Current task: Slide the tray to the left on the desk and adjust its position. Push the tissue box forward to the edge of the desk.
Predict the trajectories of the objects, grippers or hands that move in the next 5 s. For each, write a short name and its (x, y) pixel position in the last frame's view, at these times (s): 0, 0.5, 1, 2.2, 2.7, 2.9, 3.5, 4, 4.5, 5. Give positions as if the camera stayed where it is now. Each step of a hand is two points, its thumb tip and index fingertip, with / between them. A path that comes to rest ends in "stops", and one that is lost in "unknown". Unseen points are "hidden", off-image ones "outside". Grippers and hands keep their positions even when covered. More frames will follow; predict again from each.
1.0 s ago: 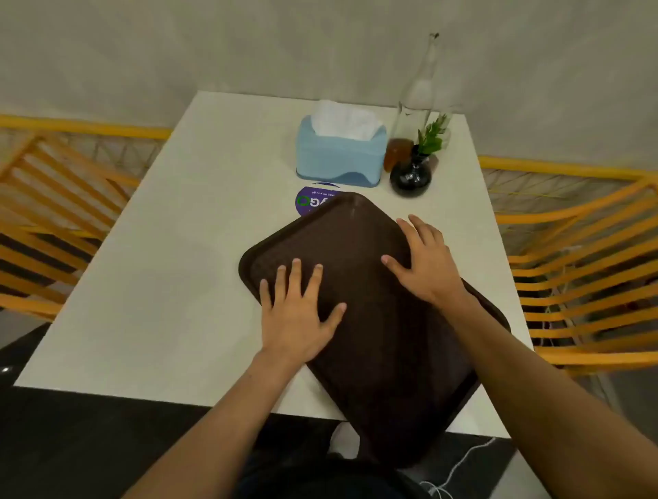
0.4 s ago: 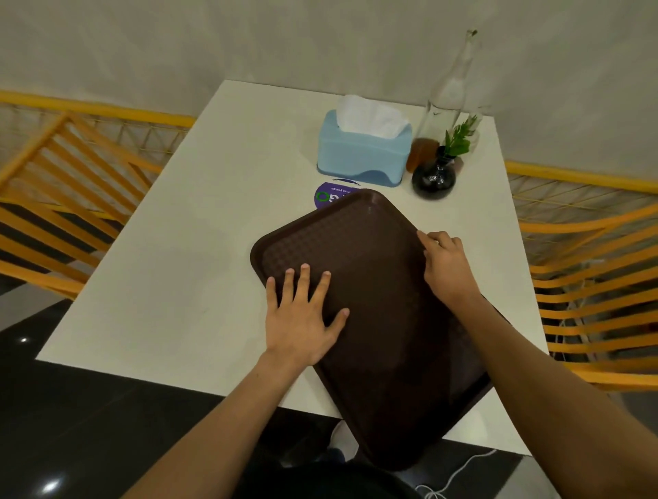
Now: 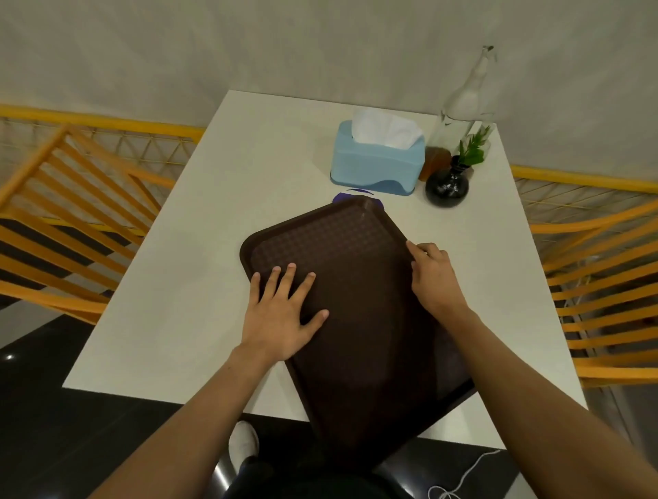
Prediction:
dark brown tray: (357, 319) (297, 305) (278, 304) (235, 242) (230, 253) (229, 254) (227, 256) (223, 257) (230, 233) (230, 233)
left hand: (326, 308)/(311, 270) (255, 278)/(244, 242) (232, 296)/(201, 255) (178, 215)/(172, 196) (178, 235)/(163, 204) (178, 236)/(162, 204) (178, 235)/(161, 203) (181, 225)/(167, 193) (322, 172)/(300, 135) (359, 169)/(327, 138)
right hand: (419, 263)/(414, 243) (366, 269)/(370, 245) (340, 281)/(362, 254) (290, 237)/(320, 216) (285, 248)/(316, 226) (285, 248)/(316, 226) (284, 247)/(316, 226) (290, 239)/(325, 221) (394, 185)/(427, 167) (397, 180)/(429, 159)

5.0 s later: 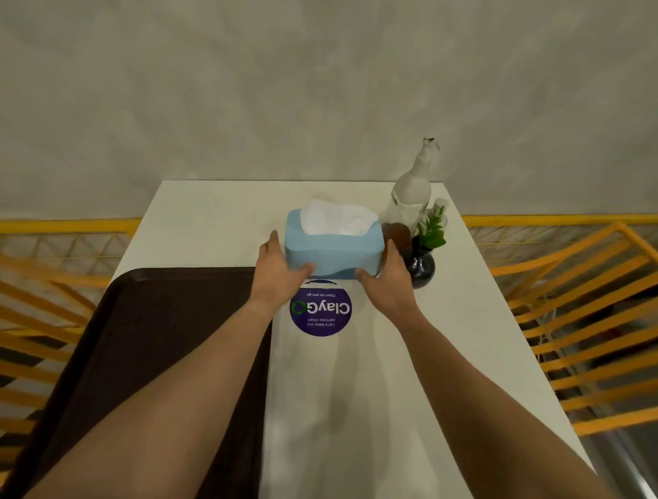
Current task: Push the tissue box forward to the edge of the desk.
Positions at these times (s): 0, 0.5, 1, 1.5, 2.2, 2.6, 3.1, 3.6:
light blue tissue box: (334, 243) (334, 240) (296, 218) (202, 212) (190, 192) (193, 185) (191, 180) (191, 178)
left hand: (314, 264)/(274, 232) (316, 258)/(294, 235) (271, 235)/(250, 210) (168, 227)/(152, 202) (160, 202)/(145, 182) (169, 198)/(146, 176) stops
right hand: (358, 270)/(387, 241) (360, 262)/(378, 242) (322, 240)/(340, 220) (225, 233)/(246, 212) (208, 208)/(228, 191) (211, 201)/(233, 182) (210, 196)/(228, 179) (210, 194)/(229, 179)

